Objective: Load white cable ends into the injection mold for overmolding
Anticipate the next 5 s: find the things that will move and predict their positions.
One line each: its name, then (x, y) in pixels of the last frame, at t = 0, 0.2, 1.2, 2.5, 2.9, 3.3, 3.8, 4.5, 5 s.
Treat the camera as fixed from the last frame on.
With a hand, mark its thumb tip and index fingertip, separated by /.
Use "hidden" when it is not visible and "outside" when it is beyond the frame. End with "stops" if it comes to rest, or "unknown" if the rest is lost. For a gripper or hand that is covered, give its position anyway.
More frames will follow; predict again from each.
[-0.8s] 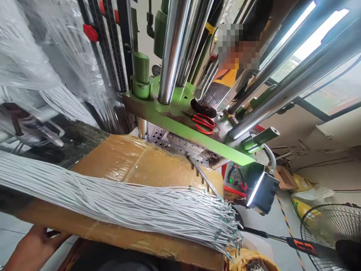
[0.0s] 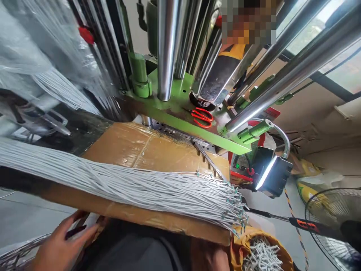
metal fixture bar: (211, 163) (211, 163) (211, 163) (211, 163) (211, 163) (211, 163) (209, 161) (180, 167) (180, 167)
small bunch of white cables: hidden hidden (164, 166) (157, 230) (135, 229) (143, 215) (141, 206) (138, 214) (160, 194)
left hand: (92, 229)/(104, 216) (99, 217)/(109, 201) (167, 164)/(165, 169) (173, 238)/(175, 236) (172, 213)/(169, 223) (175, 196)/(171, 202) (168, 178)/(171, 179) (167, 195)/(175, 200) (166, 194)/(177, 193)
right hand: (200, 248)/(201, 242) (202, 215)/(196, 208) (195, 176)/(196, 164) (188, 216)/(188, 219) (209, 202)/(206, 184) (196, 178)/(194, 165) (221, 176)/(218, 170) (179, 185)/(182, 173) (180, 184)/(179, 173)

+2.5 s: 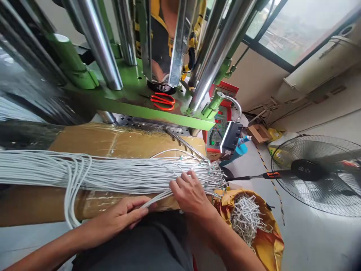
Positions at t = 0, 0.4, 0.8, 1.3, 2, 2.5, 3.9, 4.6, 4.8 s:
metal fixture bar: (186, 145) (186, 145) (186, 145) (185, 142) (155, 153) (157, 153) (155, 156) (154, 154) (157, 155)
small bunch of white cables: (138, 209) (112, 213) (118, 199) (114, 193) (117, 202) (139, 180) (126, 182) (123, 191) (123, 183)
left hand: (154, 208)/(159, 209) (148, 189)/(149, 199) (149, 175)/(147, 182) (138, 161)/(144, 164) (144, 178)/(154, 181) (145, 179)/(156, 176) (145, 165)/(152, 166) (145, 161)/(151, 159) (133, 151)/(136, 160)
right hand: (168, 190)/(169, 192) (182, 172)/(176, 157) (171, 158)/(168, 147) (197, 152)/(195, 149) (155, 167)/(159, 158) (158, 168)/(157, 160) (153, 172)/(158, 158) (152, 171)/(156, 157) (154, 171)/(159, 159)

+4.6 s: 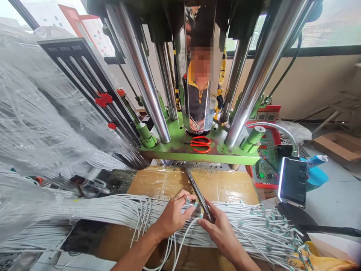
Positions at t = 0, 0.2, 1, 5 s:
metal fixture bar: (199, 194) (201, 195) (200, 196) (212, 209)
small bunch of white cables: (177, 241) (177, 233) (176, 231) (185, 219)
left hand: (192, 205)/(197, 202) (182, 196)/(184, 205) (189, 195)/(197, 197) (177, 152)/(176, 154)

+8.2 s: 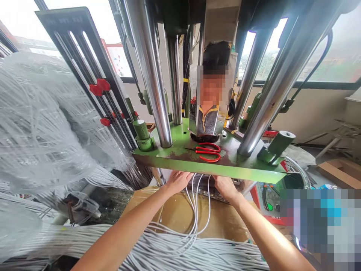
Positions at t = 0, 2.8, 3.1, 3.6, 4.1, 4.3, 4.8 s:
small bunch of white cables: (197, 207) (188, 208) stops
small bunch of white cables: hidden hidden hidden (192, 237) (194, 243) (195, 240) outside
right hand: (218, 178)/(212, 174) outside (224, 247)/(215, 233) (211, 254)/(206, 246) (209, 248)/(206, 249) (204, 250)/(201, 249) outside

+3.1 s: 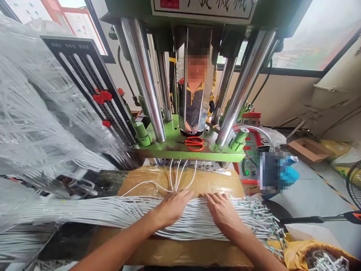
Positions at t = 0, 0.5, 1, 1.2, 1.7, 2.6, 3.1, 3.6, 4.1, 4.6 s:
metal fixture bar: (214, 170) (214, 170) (214, 170) (214, 170) (214, 170) (214, 170) (213, 171) (213, 181) (211, 195) (213, 196)
small bunch of white cables: hidden (185, 196) (187, 200) (187, 198) (186, 244) (178, 242) (169, 225) (184, 237) (192, 231) (189, 227)
left hand: (185, 200)/(198, 192) (179, 200)/(180, 202) (176, 206)/(182, 205) (176, 202)/(184, 202) (189, 248)/(188, 257) (209, 224)/(209, 234) (195, 207)/(195, 207) (206, 225)/(216, 225) (207, 224)/(218, 221) (210, 216)/(214, 217)
right hand: (210, 201)/(203, 193) (200, 204)/(196, 200) (199, 202)/(196, 204) (195, 203)/(192, 203) (238, 218)/(235, 226) (203, 212)/(194, 202) (226, 180)/(224, 177) unknown

